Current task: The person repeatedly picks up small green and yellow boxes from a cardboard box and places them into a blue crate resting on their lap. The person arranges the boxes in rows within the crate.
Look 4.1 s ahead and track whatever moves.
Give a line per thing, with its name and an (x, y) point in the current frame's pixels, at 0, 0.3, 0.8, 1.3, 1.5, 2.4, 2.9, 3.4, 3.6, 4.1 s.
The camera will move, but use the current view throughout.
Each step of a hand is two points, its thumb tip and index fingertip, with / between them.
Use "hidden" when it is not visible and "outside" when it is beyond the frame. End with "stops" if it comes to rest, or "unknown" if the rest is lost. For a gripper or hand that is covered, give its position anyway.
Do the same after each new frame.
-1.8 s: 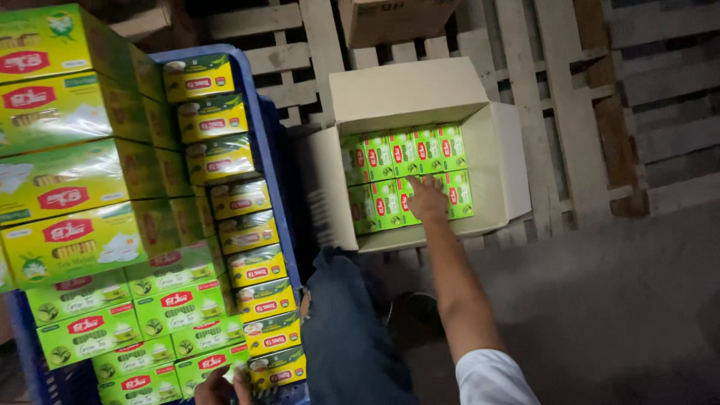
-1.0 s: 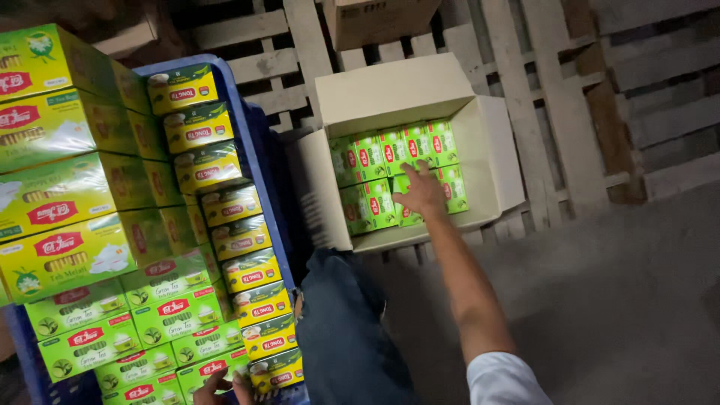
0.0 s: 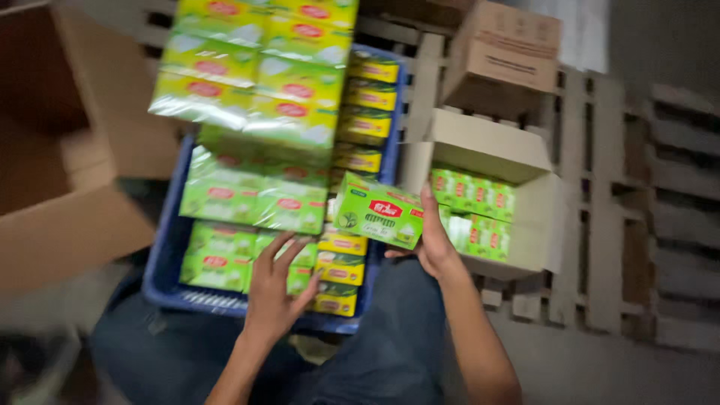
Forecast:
small green tea box: (379, 214) (308, 255) (293, 257) (209, 236) (211, 233) (223, 233) (220, 233) (210, 232) stops
left hand: (318, 275)/(305, 242) (297, 281)/(287, 235) (289, 282)/(290, 242) (212, 246)/(218, 213) (215, 239)/(226, 209) (230, 245)/(235, 210) (238, 261)/(242, 214) (243, 258)/(241, 210) (257, 247)/(238, 207) (255, 248)/(240, 203)
right hand: (426, 190)/(386, 197) (325, 216)/(334, 224) (328, 227)/(332, 231) (330, 225)/(336, 216) (319, 236)/(331, 217) (317, 245)/(333, 221) (319, 244)/(333, 220) (319, 242)/(330, 220) (324, 240)/(334, 218) (317, 246)/(327, 224)

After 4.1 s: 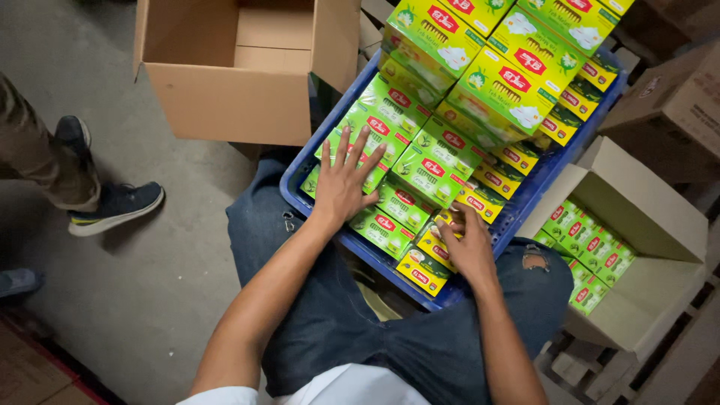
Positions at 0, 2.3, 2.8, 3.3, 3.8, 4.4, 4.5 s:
small green tea box: hidden (557, 281) (563, 285) (598, 273) (545, 221) (440, 240) (436, 239)
right hand: (438, 221)/(453, 204) (556, 265)/(582, 264) (547, 288)/(569, 264) (628, 282)/(638, 292) (584, 230)/(583, 229) (442, 238)/(467, 228) (435, 239)/(464, 227)

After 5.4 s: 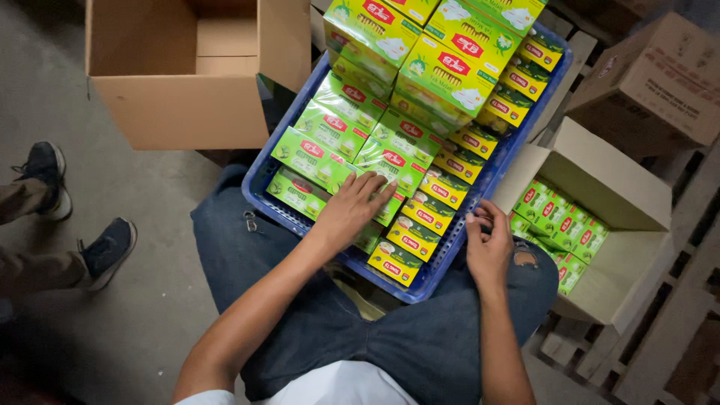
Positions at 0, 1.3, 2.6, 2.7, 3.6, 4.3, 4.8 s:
left hand: (366, 209)/(394, 185) (394, 195)/(351, 140) (400, 184)/(388, 131) (401, 181)/(387, 131) (418, 190)/(432, 168) (487, 237)/(488, 227) (484, 235)/(484, 228)
right hand: (470, 218)/(483, 204) (463, 222)/(470, 209) (451, 224)/(458, 208) (447, 226)/(455, 208) (569, 276)/(570, 270) (516, 243)/(522, 231) (516, 235)/(523, 220)

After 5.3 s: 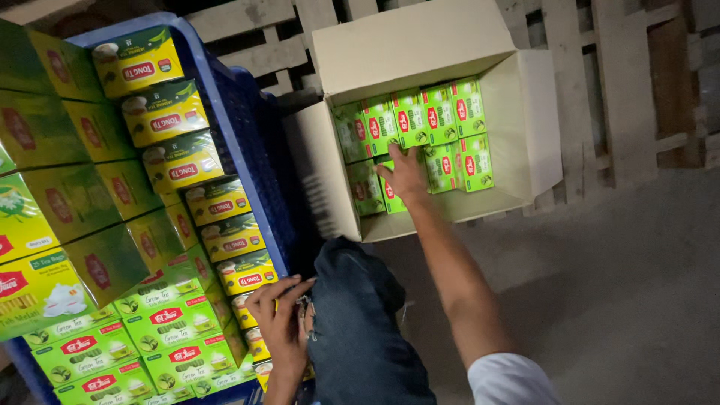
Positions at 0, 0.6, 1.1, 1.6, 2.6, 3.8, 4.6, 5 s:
small green tea box: (395, 183) (403, 179) (367, 199) outside outside outside outside outside
left hand: (308, 300)/(310, 282) (305, 308)/(308, 288) outside/(257, 395) outside outside outside/(109, 386) (165, 394)/(112, 369) (170, 403)/(115, 374)
right hand: (374, 166)/(391, 153) (383, 183)/(399, 147) (367, 165)/(412, 128) (203, 387)/(256, 351) (250, 319)/(245, 290) (245, 334)/(241, 306) (244, 343)/(241, 312) (245, 344)/(244, 310)

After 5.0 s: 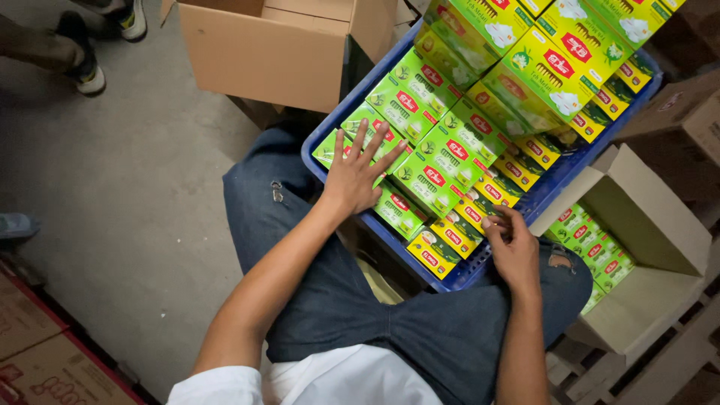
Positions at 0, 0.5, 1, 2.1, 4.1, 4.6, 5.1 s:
small green tea box: hidden hidden hidden hidden (608, 303) (626, 293) (629, 289)
left hand: (377, 190)/(406, 143) (376, 187)/(406, 139) (384, 187)/(406, 139) (450, 180)/(453, 127) (447, 243)/(451, 247) (515, 206)/(528, 198) (495, 259)/(508, 249)
right hand: (482, 221)/(494, 207) (483, 223)/(493, 208) (485, 224)/(494, 208) (488, 225)/(496, 211) (564, 279)/(593, 298) (602, 274)/(629, 286) (647, 289)/(630, 282)

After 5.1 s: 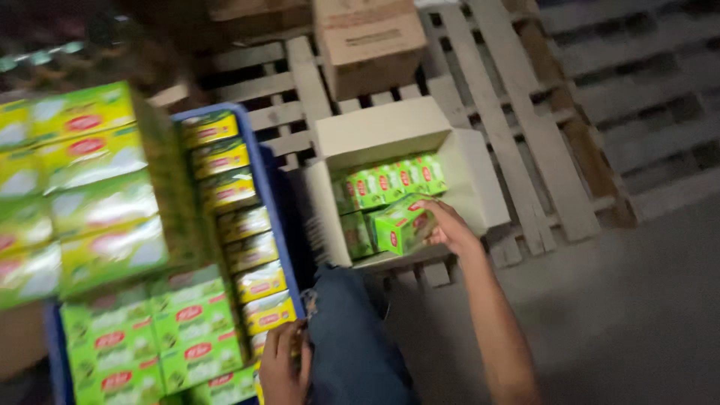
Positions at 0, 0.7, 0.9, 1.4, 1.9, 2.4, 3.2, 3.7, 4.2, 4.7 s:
small green tea box: (405, 224) (234, 328) (244, 329) outside outside (208, 401) outside stops
left hand: (304, 340)/(302, 321) (263, 349)/(229, 326) (263, 360)/(220, 332) outside outside/(201, 388) outside/(210, 383) (201, 383)/(168, 343) (200, 370)/(165, 330) (202, 368)/(167, 330) (193, 338)/(156, 304)
right hand: (418, 202)/(415, 201) (236, 309)/(248, 265) (252, 311)/(251, 279) (301, 256)/(293, 243) (280, 278)/(278, 255) (270, 291)/(273, 261) (244, 315)/(249, 278) (250, 321)/(252, 281) (248, 322)/(251, 282) (249, 327)/(249, 289)

